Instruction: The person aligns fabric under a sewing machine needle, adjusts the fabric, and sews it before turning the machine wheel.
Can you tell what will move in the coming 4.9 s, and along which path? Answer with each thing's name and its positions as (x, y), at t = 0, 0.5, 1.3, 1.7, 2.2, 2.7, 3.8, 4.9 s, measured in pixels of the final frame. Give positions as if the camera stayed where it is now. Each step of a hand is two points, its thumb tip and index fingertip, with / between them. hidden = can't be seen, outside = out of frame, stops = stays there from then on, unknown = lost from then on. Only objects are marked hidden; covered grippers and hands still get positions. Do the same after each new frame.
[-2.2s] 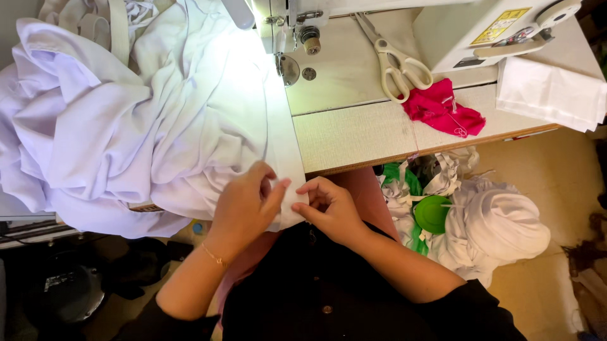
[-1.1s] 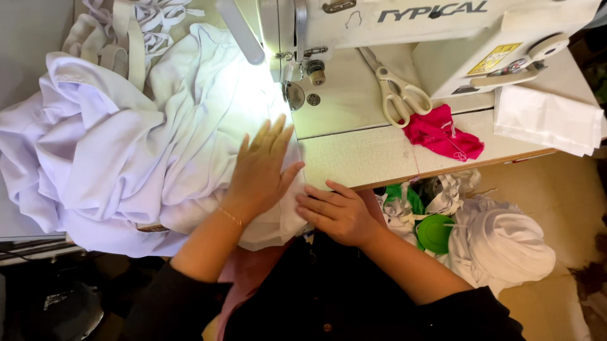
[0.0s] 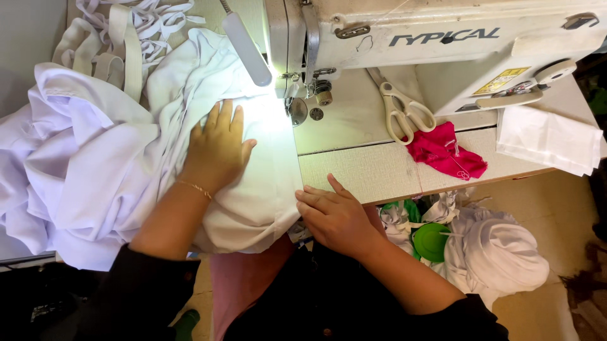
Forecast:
large white fabric garment: (156, 156) (159, 159) (151, 159) (150, 153) (161, 159) (173, 161) (171, 180) (175, 178)
left hand: (252, 143)/(238, 108) (291, 192)/(290, 156) (279, 153)/(273, 122) (214, 167)/(206, 166) (147, 124)/(133, 130) (195, 129)/(186, 94) (294, 231)/(302, 220) (295, 223)/(295, 222)
right hand: (299, 213)/(296, 206) (299, 204)/(293, 197) (297, 160)/(296, 153) (326, 151)/(317, 157) (289, 192)/(281, 173) (314, 199)/(307, 177) (303, 288)/(295, 271) (319, 222)/(320, 228)

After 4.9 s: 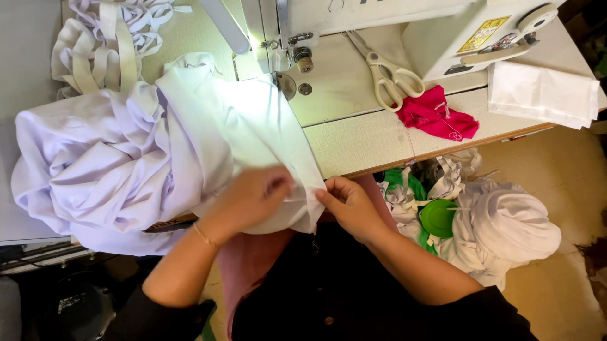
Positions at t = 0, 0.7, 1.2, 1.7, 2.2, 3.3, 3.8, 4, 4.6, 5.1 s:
large white fabric garment: (171, 152) (164, 148) (161, 159) (164, 162) (154, 158) (163, 162) (161, 163) (158, 164) (167, 164) (162, 161)
left hand: (289, 187)/(290, 189) (258, 113)/(224, 73) (299, 172)/(278, 196) (305, 197)/(296, 191) (209, 90)/(228, 77) (250, 184)/(215, 143) (252, 193)/(213, 152) (240, 187)/(201, 149) (305, 222)/(308, 217) (316, 249)/(314, 214)
right hand: (315, 189)/(316, 196) (308, 203)/(317, 176) (306, 201)/(311, 183) (324, 193)/(320, 192) (317, 198)/(323, 200) (307, 207)/(306, 202) (307, 210)/(302, 204) (308, 212)/(306, 196) (308, 209)/(311, 203) (308, 215)/(301, 209)

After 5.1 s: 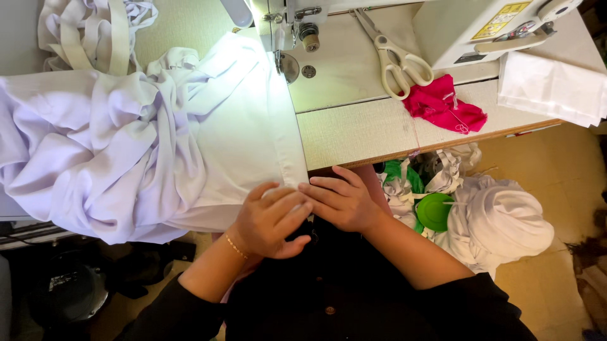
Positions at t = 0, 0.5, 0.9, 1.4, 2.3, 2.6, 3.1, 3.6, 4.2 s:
left hand: (314, 241)/(313, 205) (285, 150)/(271, 110) (279, 152)/(243, 105) (295, 174)/(287, 129) (281, 170)/(260, 126) (278, 169)/(263, 127) (288, 183)/(294, 150) (286, 148)/(290, 115) (285, 167)/(277, 120)
right hand: (307, 206)/(300, 199) (302, 211)/(292, 207) (299, 215)/(286, 210) (295, 216)/(282, 214) (300, 202)/(288, 199) (302, 205)/(290, 202) (297, 201)/(286, 195) (296, 163)/(289, 159) (297, 168)/(291, 161)

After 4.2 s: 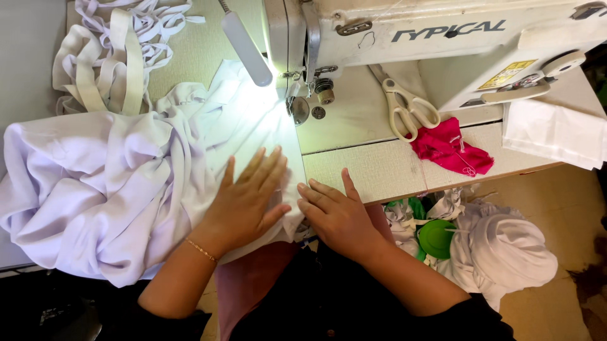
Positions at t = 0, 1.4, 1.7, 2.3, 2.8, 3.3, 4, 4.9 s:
large white fabric garment: (159, 182) (153, 173) (153, 173) (178, 172) (166, 155) (180, 154) (169, 168) (175, 160)
left hand: (292, 208)/(285, 160) (277, 162)/(271, 124) (226, 171)/(227, 164) (172, 149)/(177, 147) (119, 142)/(129, 117) (164, 149)/(183, 142) (301, 227)/(277, 230) (212, 153)/(198, 115)
right hand: (304, 209)/(298, 201) (304, 159)/(302, 159) (312, 137)/(313, 128) (309, 222)/(299, 210) (313, 198)/(303, 179) (328, 210)/(317, 208) (277, 310)/(281, 293) (314, 223)/(310, 211)

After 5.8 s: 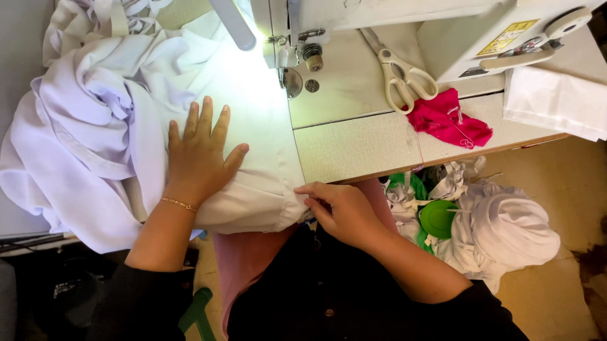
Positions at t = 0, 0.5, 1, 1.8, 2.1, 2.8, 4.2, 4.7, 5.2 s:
left hand: (246, 145)/(225, 111) (306, 208)/(286, 165) (303, 214)/(295, 192) (265, 180)/(244, 146) (263, 182)/(235, 168) (286, 150)/(272, 112) (276, 142)/(269, 107) (282, 150)/(279, 115) (280, 138)/(278, 104)
right hand: (308, 201)/(298, 190) (317, 192)/(312, 181) (323, 196)/(320, 192) (312, 201)/(307, 195) (302, 205)/(301, 200) (300, 202)/(297, 197) (297, 210)/(294, 207) (293, 203)/(290, 200) (292, 189)/(290, 188)

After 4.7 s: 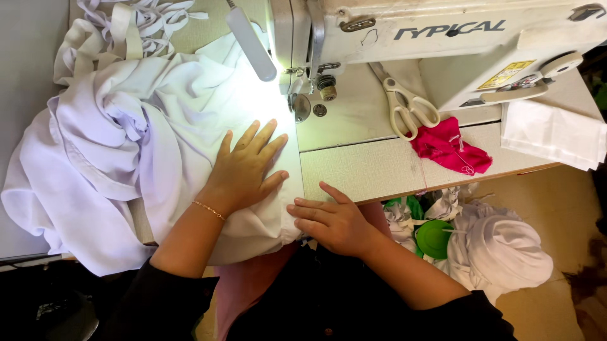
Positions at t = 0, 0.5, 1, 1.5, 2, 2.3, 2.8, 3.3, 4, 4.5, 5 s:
large white fabric garment: (161, 156) (159, 157) (161, 156) (169, 163) (174, 171) (174, 166) (176, 165) (173, 157) (166, 167) (167, 176) (165, 170)
left hand: (287, 173)/(285, 138) (286, 161)/(283, 128) (290, 190)/(273, 172) (302, 201)/(301, 208) (290, 208)/(300, 214) (318, 228)/(313, 219) (323, 245)/(320, 245) (274, 85)/(268, 70) (275, 154)/(269, 121) (274, 227)/(250, 167) (264, 238)/(258, 179)
right hand: (298, 227)/(296, 224) (297, 213)/(295, 211) (303, 198)/(301, 195) (317, 216)/(327, 178) (316, 273)/(318, 250) (335, 226)/(333, 224) (322, 230)/(326, 220) (330, 225)/(328, 212) (305, 245)/(310, 224) (310, 240)/(316, 217) (304, 247)/(315, 217)

